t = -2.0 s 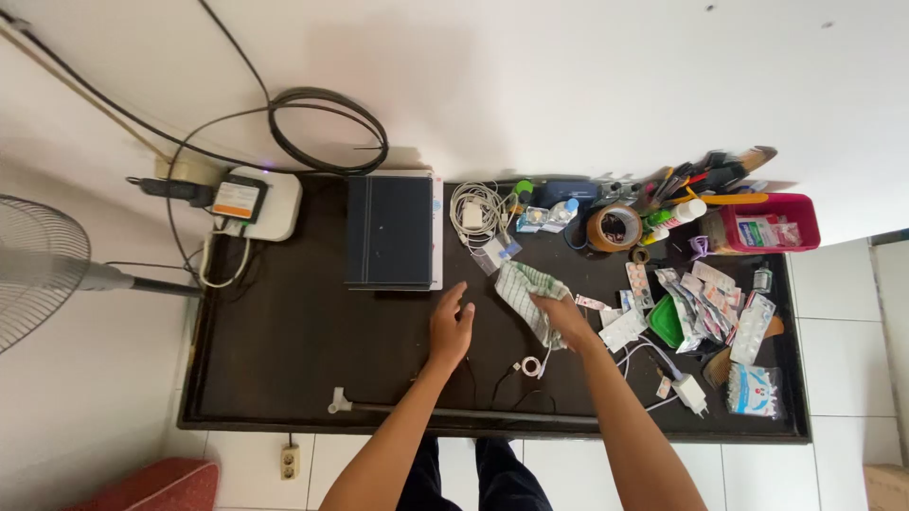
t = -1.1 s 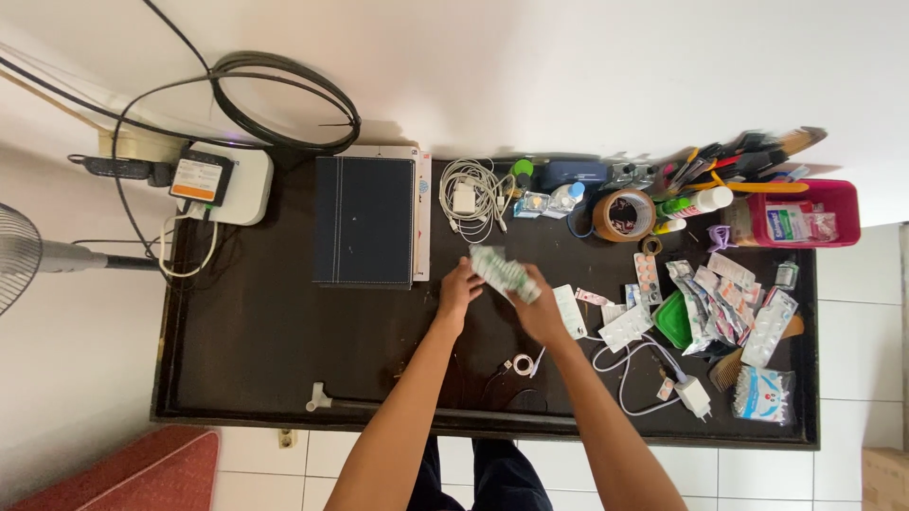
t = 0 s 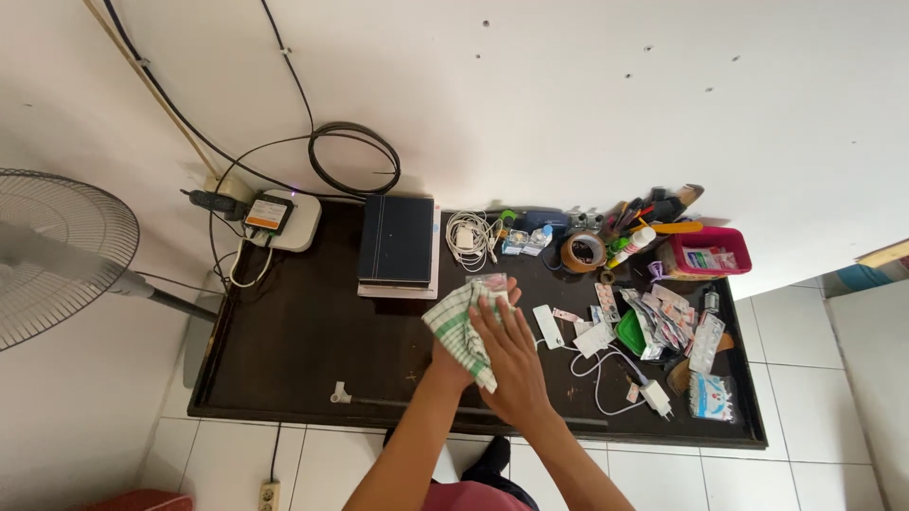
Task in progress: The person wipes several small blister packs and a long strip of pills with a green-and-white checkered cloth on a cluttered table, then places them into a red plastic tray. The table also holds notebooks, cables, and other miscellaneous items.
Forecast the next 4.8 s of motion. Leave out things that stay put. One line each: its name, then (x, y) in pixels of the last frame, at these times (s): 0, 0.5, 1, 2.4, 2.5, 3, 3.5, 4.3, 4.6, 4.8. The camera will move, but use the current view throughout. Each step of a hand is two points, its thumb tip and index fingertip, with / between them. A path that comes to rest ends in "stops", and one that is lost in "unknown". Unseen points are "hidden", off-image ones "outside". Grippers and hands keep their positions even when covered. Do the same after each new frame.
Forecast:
green-and-white checkered cloth: (460, 329) (505, 310) (484, 349) (484, 367) (495, 349) (489, 372) (559, 353) (483, 346) (492, 361) (523, 325)
small clear pill bag with white label: (489, 285) (493, 289) (498, 293) (492, 298) (499, 294) (495, 306) (491, 320) (492, 297) (483, 299) (484, 300)
left hand: (458, 288)/(497, 283) (463, 292)/(528, 290) (447, 290)/(516, 284) (461, 293)/(510, 282) (470, 298)/(521, 288) (475, 301)/(513, 287) (487, 302)/(490, 280) (505, 313)/(522, 282) (463, 294)/(499, 271) (480, 301)/(512, 279)
right hand: (478, 362)/(471, 311) (511, 348)/(512, 293) (498, 383)/(492, 328) (500, 391)/(491, 344) (505, 376)/(505, 332) (492, 388)/(486, 347) (554, 357)/(552, 342) (488, 379)/(487, 327) (494, 387)/(493, 337) (521, 345)/(539, 300)

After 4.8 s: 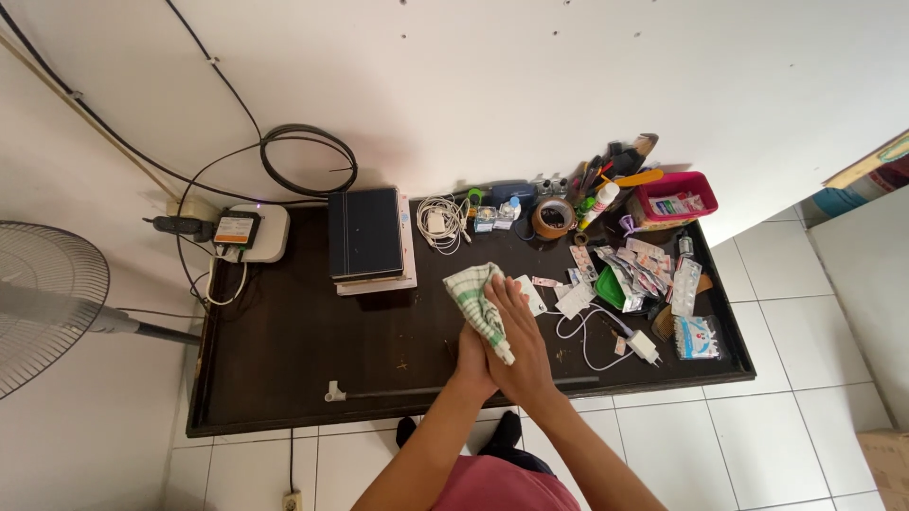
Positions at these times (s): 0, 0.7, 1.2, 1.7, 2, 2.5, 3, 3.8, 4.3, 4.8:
green-and-white checkered cloth: (477, 304) (471, 311) (464, 341) (476, 338) (531, 330) (568, 319) stops
small clear pill bag with white label: (456, 287) (459, 289) (462, 291) (462, 293) (450, 292) (472, 294) (471, 291) (484, 290) (483, 290) (461, 303)
red plastic tray: (675, 197) (675, 197) (675, 197) (675, 197) (675, 197) (675, 197) (675, 197) (665, 183) (685, 184) (637, 228)
left hand: (452, 288)/(481, 261) (476, 298)/(501, 274) (439, 286)/(481, 262) (440, 283)/(481, 264) (434, 280)/(466, 263) (452, 280)/(487, 267) (451, 278)/(486, 263) (470, 273)/(500, 267) (469, 273)/(499, 267) (445, 288)/(479, 277)
right hand: (488, 324)/(499, 277) (483, 340)/(478, 296) (488, 381)/(468, 325) (494, 367)/(473, 331) (532, 345)/(520, 326) (564, 344)/(569, 307) (620, 261)/(617, 261) (651, 203)/(646, 213) (668, 211)/(663, 214) (621, 258)/(617, 260)

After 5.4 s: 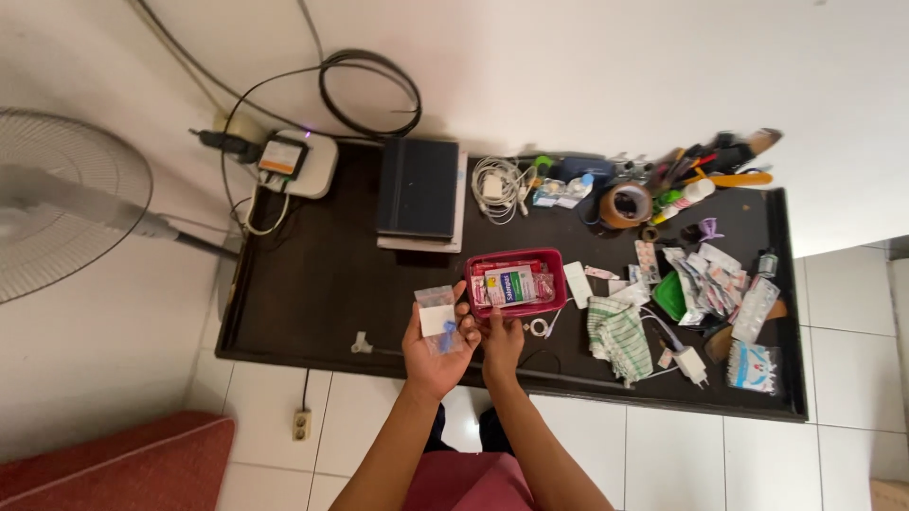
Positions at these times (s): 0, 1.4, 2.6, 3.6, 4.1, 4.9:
green-and-white checkered cloth: (619, 336) (619, 336) (619, 336) (630, 328) (639, 305) (688, 328)
small clear pill bag with white label: (439, 318) (479, 300) (469, 300) (465, 306) stops
red plastic tray: (516, 282) (463, 301) stops
long blister strip of pink pills: (578, 284) (578, 284) (578, 284) (578, 284) (594, 279) (610, 280)
left hand: (414, 304)/(461, 285) (461, 310)/(453, 303) (483, 323)/(469, 304) (574, 342)/(572, 334) (576, 289)/(560, 284) (580, 273)/(585, 265)
right hand: (498, 308)/(500, 318) (501, 308)/(503, 308) (488, 304)/(494, 302) (620, 349)/(633, 326) (634, 335)/(646, 320) (699, 334)/(714, 329)

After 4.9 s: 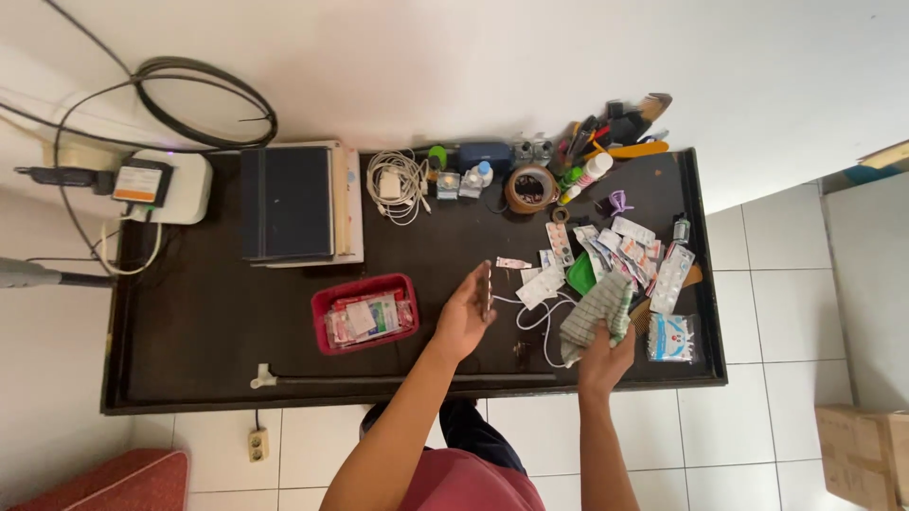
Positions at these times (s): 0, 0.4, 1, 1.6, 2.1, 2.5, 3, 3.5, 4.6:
green-and-white checkered cloth: (596, 317) (531, 321) (332, 368) (327, 413) (331, 383) (324, 434) (307, 471) (317, 399) (306, 472)
long blister strip of pink pills: (487, 287) (445, 315) (413, 310) (377, 304) (391, 363) (356, 323) (347, 332) (388, 369) (354, 336)
left hand: (477, 274)/(486, 263) (426, 296)/(472, 282) (406, 320)/(414, 319) (380, 309)/(397, 292) (371, 322)/(397, 290) (333, 327)/(365, 283) (323, 317)/(354, 273) (360, 321)/(393, 281) (330, 326)/(366, 279)
right hand: (607, 322)/(624, 314) (541, 305)/(583, 317) (386, 359)/(380, 321) (368, 400)/(354, 370) (377, 369)/(353, 344) (372, 417)/(347, 392) (362, 447)/(326, 423) (365, 390)/(338, 355) (379, 449)/(327, 425)

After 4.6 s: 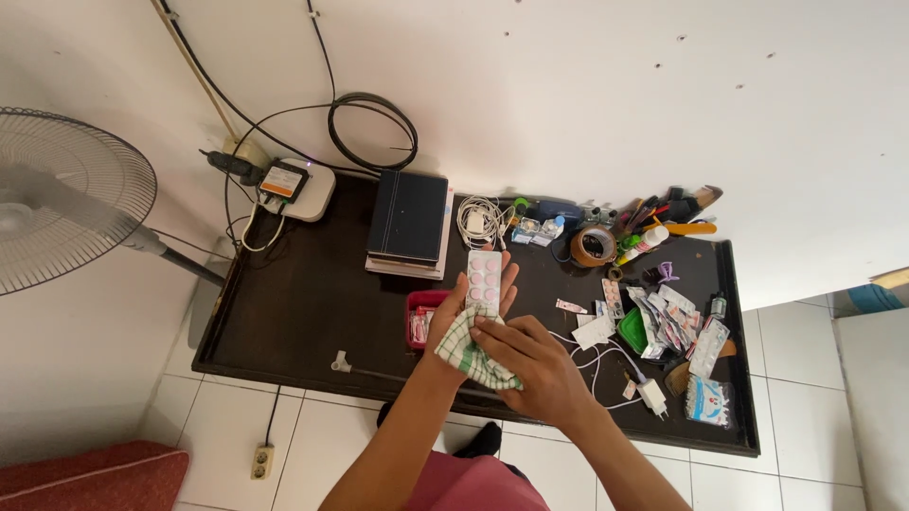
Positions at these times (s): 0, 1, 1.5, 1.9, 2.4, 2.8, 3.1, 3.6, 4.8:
green-and-white checkered cloth: (473, 351) (500, 324) (469, 352) (501, 306) (474, 351) (503, 301) (471, 356) (501, 295) (474, 353)
long blister strip of pink pills: (484, 284) (497, 280) (480, 282) (492, 325) (483, 283) (494, 328) (480, 291) (495, 326) (479, 288)
left hand: (463, 276)/(489, 249) (477, 281)/(506, 261) (462, 272)/(490, 247) (483, 282)/(512, 264) (463, 263)/(503, 251) (481, 294)/(503, 280) (462, 282)/(495, 268) (474, 285)/(509, 270) (460, 277)/(491, 256)
right hand: (499, 369)/(475, 332) (518, 343)/(502, 308) (484, 370)/(468, 333) (517, 322)/(502, 287) (486, 368)/(469, 331) (514, 314)/(501, 281) (484, 369)/(468, 336) (510, 310)/(499, 278) (483, 364)/(467, 335)

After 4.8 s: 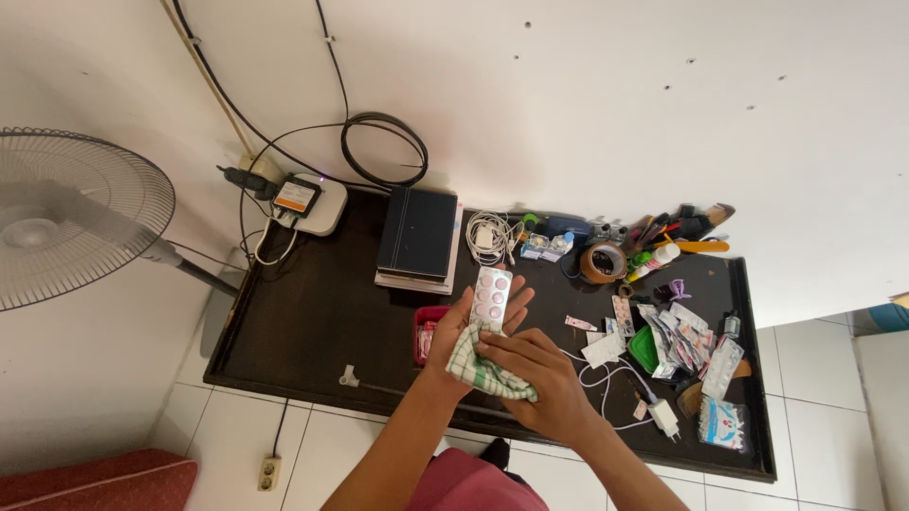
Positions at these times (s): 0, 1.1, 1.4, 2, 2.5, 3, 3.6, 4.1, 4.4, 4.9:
green-and-white checkered cloth: (484, 365) (483, 358) (488, 357) (497, 370) (489, 365) (509, 321) (499, 328) (489, 365) (519, 355) (535, 352)
long blister strip of pink pills: (490, 301) (496, 301) (500, 305) (494, 306) (486, 301) (499, 347) (499, 351) (483, 303) (481, 307) (476, 315)
left hand: (472, 289)/(503, 269) (480, 287)/(508, 276) (485, 294)/(513, 281) (481, 293)/(506, 279) (471, 287)/(497, 275) (488, 301)/(508, 297) (486, 308)/(509, 299) (469, 289)/(488, 274) (476, 297)/(483, 275) (481, 326)/(479, 296)
right hand: (493, 376)/(478, 347) (503, 371)/(483, 339) (498, 373)/(482, 338) (527, 386)/(493, 351) (517, 382)/(485, 346) (522, 338)/(513, 304) (517, 343)/(499, 312) (497, 368)/(477, 340) (515, 355)/(511, 326) (533, 356)/(532, 331)

